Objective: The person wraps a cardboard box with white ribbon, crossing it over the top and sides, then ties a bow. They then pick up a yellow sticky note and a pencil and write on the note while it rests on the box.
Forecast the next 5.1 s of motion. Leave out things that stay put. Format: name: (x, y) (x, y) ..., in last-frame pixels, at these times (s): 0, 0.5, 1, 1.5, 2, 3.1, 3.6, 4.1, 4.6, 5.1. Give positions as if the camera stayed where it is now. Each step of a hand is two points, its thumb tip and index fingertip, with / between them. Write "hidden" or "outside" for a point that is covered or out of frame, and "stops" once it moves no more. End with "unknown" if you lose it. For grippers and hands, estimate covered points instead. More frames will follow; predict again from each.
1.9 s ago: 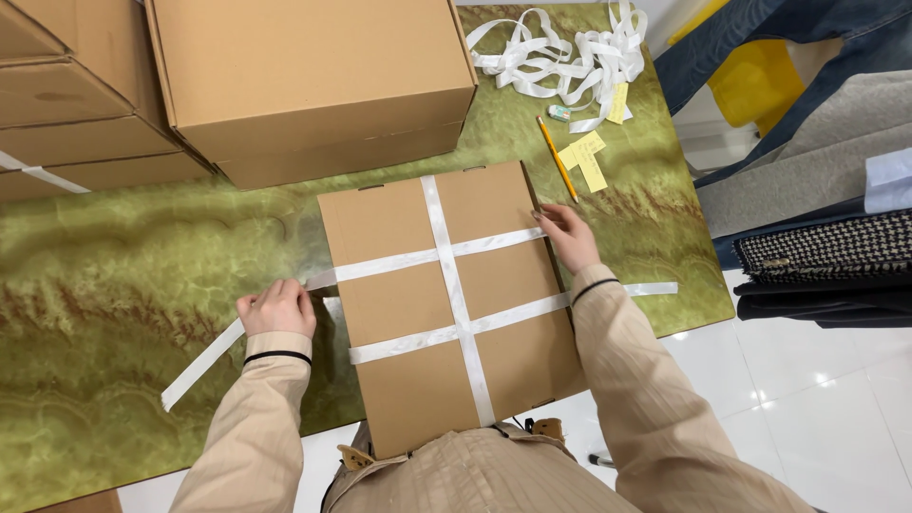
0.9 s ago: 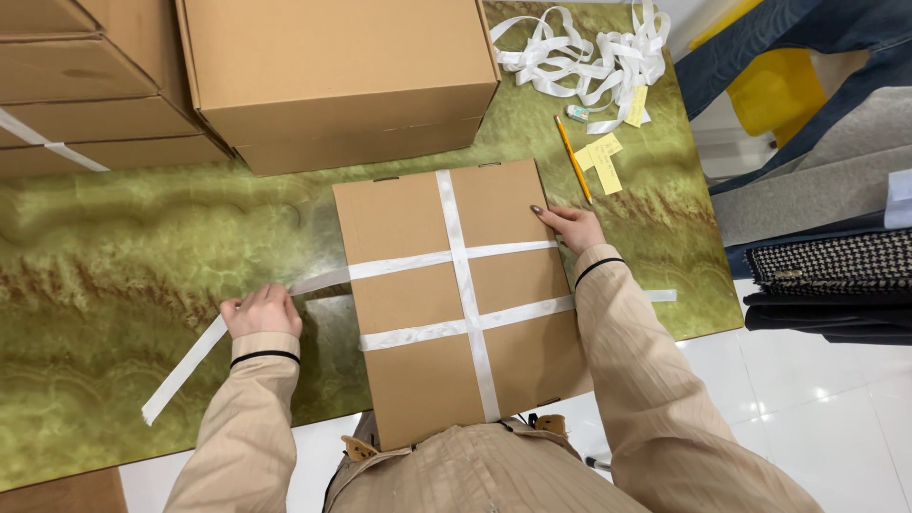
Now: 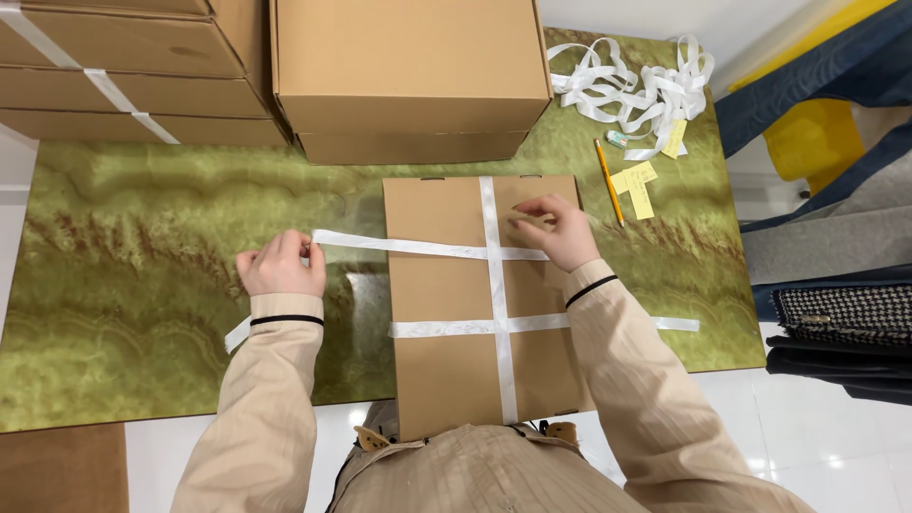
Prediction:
left hand: (312, 248)/(308, 249) (328, 280)/(312, 258) (376, 271)/(377, 256) (375, 268)/(381, 271) (370, 252)/(362, 269) (386, 257)/(383, 262) (384, 253)/(383, 260) (379, 249)/(377, 260) (363, 257)/(362, 267) (364, 254)/(361, 263)
right hand: (517, 226)/(519, 208) (592, 245)/(592, 226) (571, 272)/(570, 254) (569, 258)/(571, 254) (569, 252)/(568, 251) (536, 274)/(538, 253) (526, 262)/(528, 256) (527, 251)/(526, 250) (577, 217)/(577, 207) (566, 243)/(581, 226)

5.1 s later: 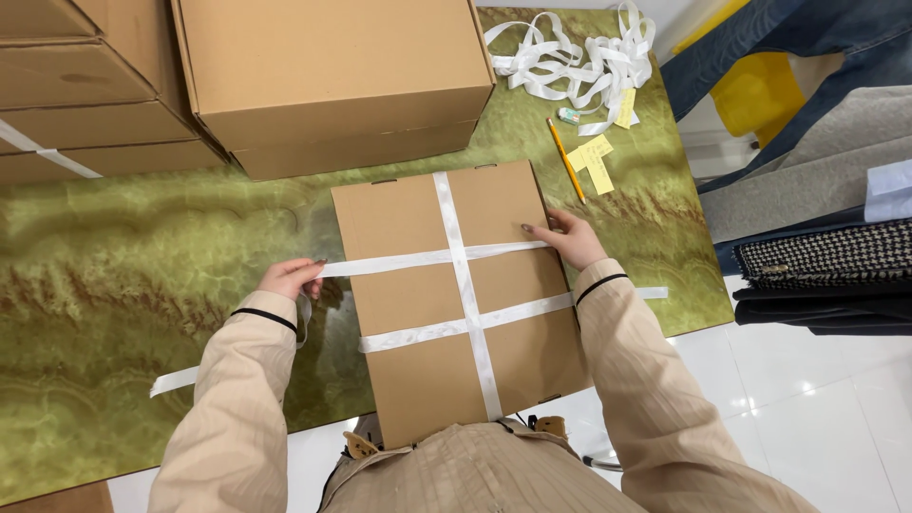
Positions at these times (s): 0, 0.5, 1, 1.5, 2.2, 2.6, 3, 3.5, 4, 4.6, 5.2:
left hand: (324, 266)/(323, 276) (327, 254)/(324, 258) (334, 260)/(332, 271) (326, 273)/(322, 287) (328, 270)/(325, 283) (335, 264)/(332, 273) (330, 265)/(329, 273) (330, 261)/(329, 269) (328, 249)/(329, 259) (330, 246)/(331, 256) (341, 242)/(342, 251)
right hand: (527, 229)/(540, 210) (516, 242)/(533, 209) (510, 241)/(523, 219) (510, 239)/(521, 225) (529, 243)/(531, 221) (529, 237)/(534, 222) (530, 230)/(534, 222) (559, 232)/(558, 233) (555, 240)/(555, 229) (554, 251)/(556, 245) (554, 258)/(557, 252)

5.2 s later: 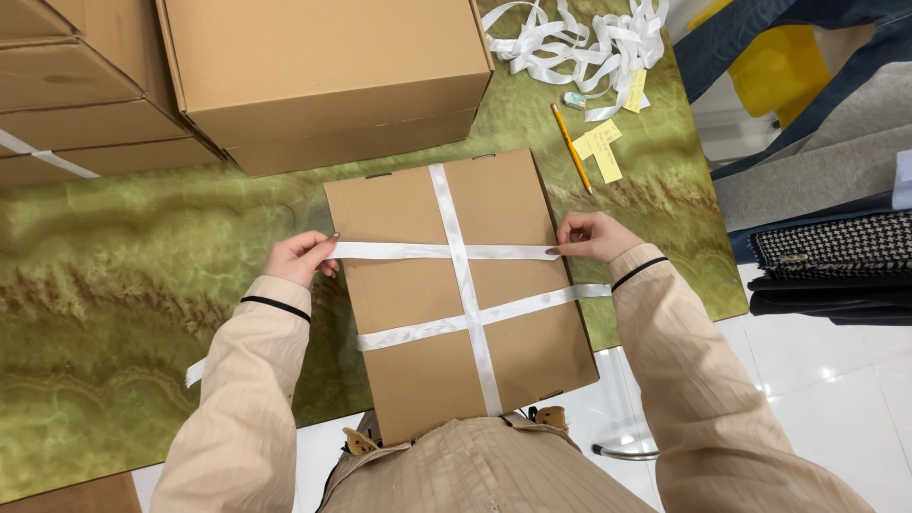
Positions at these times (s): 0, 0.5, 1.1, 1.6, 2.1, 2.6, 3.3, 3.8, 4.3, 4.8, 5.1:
white satin ribbon: (457, 252) (459, 252) (456, 253) (456, 251) (454, 251) (456, 253) (412, 263) (444, 265) (438, 274) (418, 285) (429, 293)
left hand: (336, 240)/(337, 249) (345, 240)/(346, 250) (338, 252)/(339, 261) (317, 267)/(317, 275) (313, 266)/(313, 275) (314, 276)/(308, 289) (283, 256)/(279, 258) (268, 256)/(266, 245) (275, 264)/(279, 267) (277, 252)/(297, 257) (382, 250)/(388, 209)
right hand: (556, 252)/(560, 246) (558, 243)/(559, 243) (553, 230)/(556, 230) (545, 213)/(557, 187) (502, 226)/(517, 208) (505, 224)/(520, 212) (402, 248)/(404, 187) (287, 240)/(303, 247) (302, 256)/(295, 241) (367, 201)/(332, 216) (475, 209)/(423, 230)

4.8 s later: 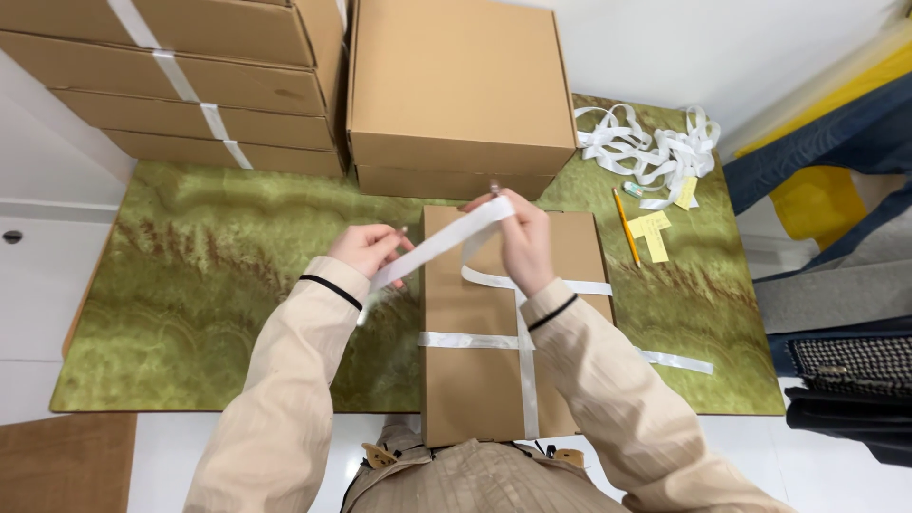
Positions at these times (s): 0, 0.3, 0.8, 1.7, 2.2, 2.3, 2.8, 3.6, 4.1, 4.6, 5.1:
white satin ribbon: (510, 282) (531, 278) (564, 285) (528, 290) (527, 289) (527, 290) (539, 286) (561, 291) (544, 287) stops
left hand: (401, 238)/(412, 247) (471, 261)/(485, 229) (541, 297)/(554, 304) (533, 302)/(536, 317) (541, 299)/(543, 311) (540, 298)/(544, 309) (546, 299)/(553, 304) (575, 325)/(564, 312) (572, 289)/(553, 308) (553, 279)/(533, 302) (548, 263)/(536, 287)
right hand: (498, 203)/(468, 210) (582, 220)/(536, 231) (671, 248)/(620, 256) (666, 337)/(667, 342) (624, 337)/(621, 341) (631, 336)/(628, 340) (680, 322)/(676, 317) (602, 227)/(612, 246) (549, 239)/(552, 240) (558, 301)/(556, 288) (556, 288)/(557, 290)

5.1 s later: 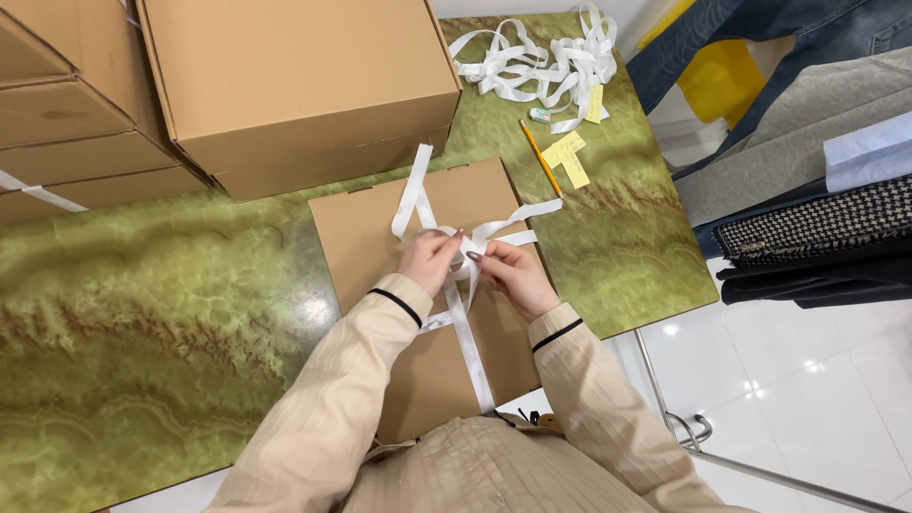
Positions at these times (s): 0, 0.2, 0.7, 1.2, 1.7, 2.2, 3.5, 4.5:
white satin ribbon: (466, 255) (462, 258) (462, 259) (465, 258) (463, 255) (461, 263) (452, 292) (442, 282)
left hand: (461, 233)/(457, 260) (436, 253)/(436, 246) (469, 308)/(470, 285) (467, 285)/(463, 277) (450, 280)/(449, 233) (461, 275)/(461, 271) (433, 337)/(423, 348) (360, 366)/(366, 387)
right hand: (476, 258)/(478, 260) (480, 257)/(482, 262) (481, 255)/(486, 262) (482, 259)/(487, 268) (474, 260)/(481, 271) (474, 267)/(480, 277) (477, 244)/(473, 240) (498, 193)/(502, 204)

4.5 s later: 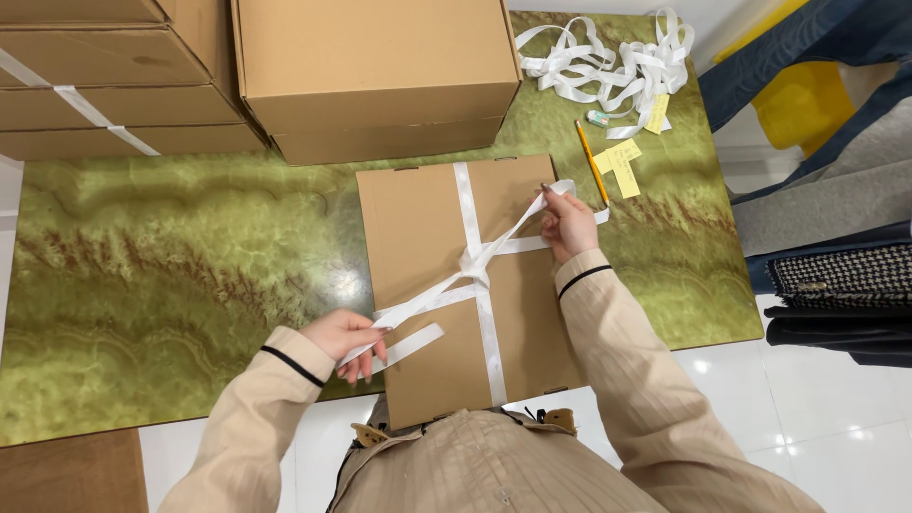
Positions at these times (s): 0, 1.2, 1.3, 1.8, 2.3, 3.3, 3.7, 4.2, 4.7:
white satin ribbon: (473, 266) (469, 277) (468, 274) (462, 277) (440, 281) (475, 254) (482, 266) (487, 261) (481, 264)
left hand: (382, 335)/(385, 355) (321, 351)/(321, 369) (319, 338)/(321, 355) (334, 265)/(332, 284) (335, 250)/(330, 245) (493, 249)/(497, 267) (487, 239)/(495, 267) (501, 242)/(508, 272) (494, 240)/(511, 266)
right hand: (543, 186)/(546, 198) (583, 182)/(587, 191) (583, 193)/(585, 191) (449, 260)/(437, 241) (424, 273)/(422, 276) (499, 232)/(487, 224) (523, 258)/(523, 251) (528, 248)/(523, 240) (519, 229)/(513, 223)

